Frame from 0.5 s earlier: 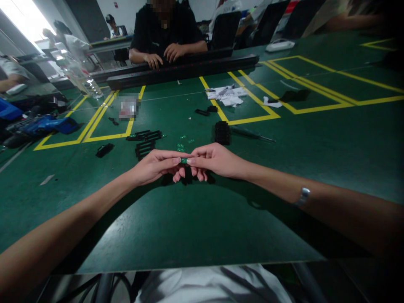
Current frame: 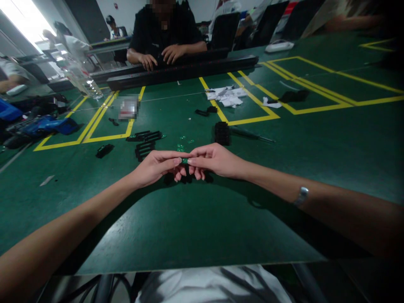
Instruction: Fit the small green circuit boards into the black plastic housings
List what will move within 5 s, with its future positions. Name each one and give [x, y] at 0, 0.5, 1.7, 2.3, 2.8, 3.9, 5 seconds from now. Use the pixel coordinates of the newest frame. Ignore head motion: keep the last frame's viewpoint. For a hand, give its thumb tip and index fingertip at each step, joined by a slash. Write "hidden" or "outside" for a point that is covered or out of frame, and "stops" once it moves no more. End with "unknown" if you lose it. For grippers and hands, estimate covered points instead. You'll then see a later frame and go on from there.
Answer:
right hand: [188, 162]/[190, 170] [190, 151]/[189, 154] [186, 154]/[188, 157] stops

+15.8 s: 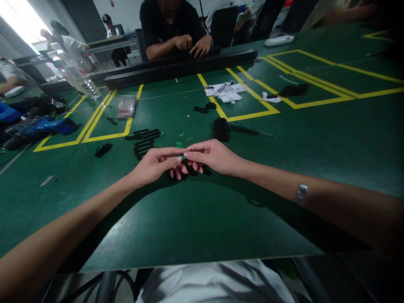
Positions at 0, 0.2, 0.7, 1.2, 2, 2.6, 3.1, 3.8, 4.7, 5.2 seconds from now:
black plastic housing with green circuit board: [183, 157] [183, 158] [182, 158] [184, 149] [189, 148] [185, 155] [185, 157] [186, 158] stops
left hand: [182, 160]/[191, 153] [182, 160]/[191, 153] [182, 159]/[190, 151] [173, 151]/[173, 148] [177, 154]/[181, 150] [187, 162]/[180, 155] [191, 169]/[183, 163] [189, 169]/[183, 164] [188, 170]/[185, 160] [186, 169]/[186, 158]
right hand: [184, 156]/[182, 162] [184, 156]/[181, 161] [184, 156]/[182, 159] [186, 150]/[184, 151] [184, 153]/[182, 151] [184, 154]/[177, 155] [181, 163]/[178, 161] [183, 166]/[180, 166] [185, 161]/[176, 154] [187, 158]/[179, 154]

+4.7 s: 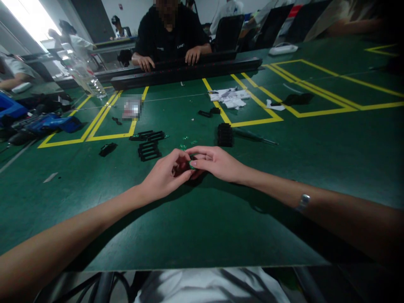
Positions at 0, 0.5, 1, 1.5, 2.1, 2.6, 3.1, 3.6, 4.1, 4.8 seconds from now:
left hand: [192, 173]/[190, 163] [191, 172]/[191, 161] [192, 174]/[193, 162] [192, 173]/[192, 161] [191, 171]/[194, 152] [191, 171]/[196, 156] stops
right hand: [190, 165]/[181, 157] [192, 162]/[185, 157] [193, 162]/[188, 158] [192, 160]/[188, 158] [193, 163]/[187, 154] [196, 173]/[185, 157] stops

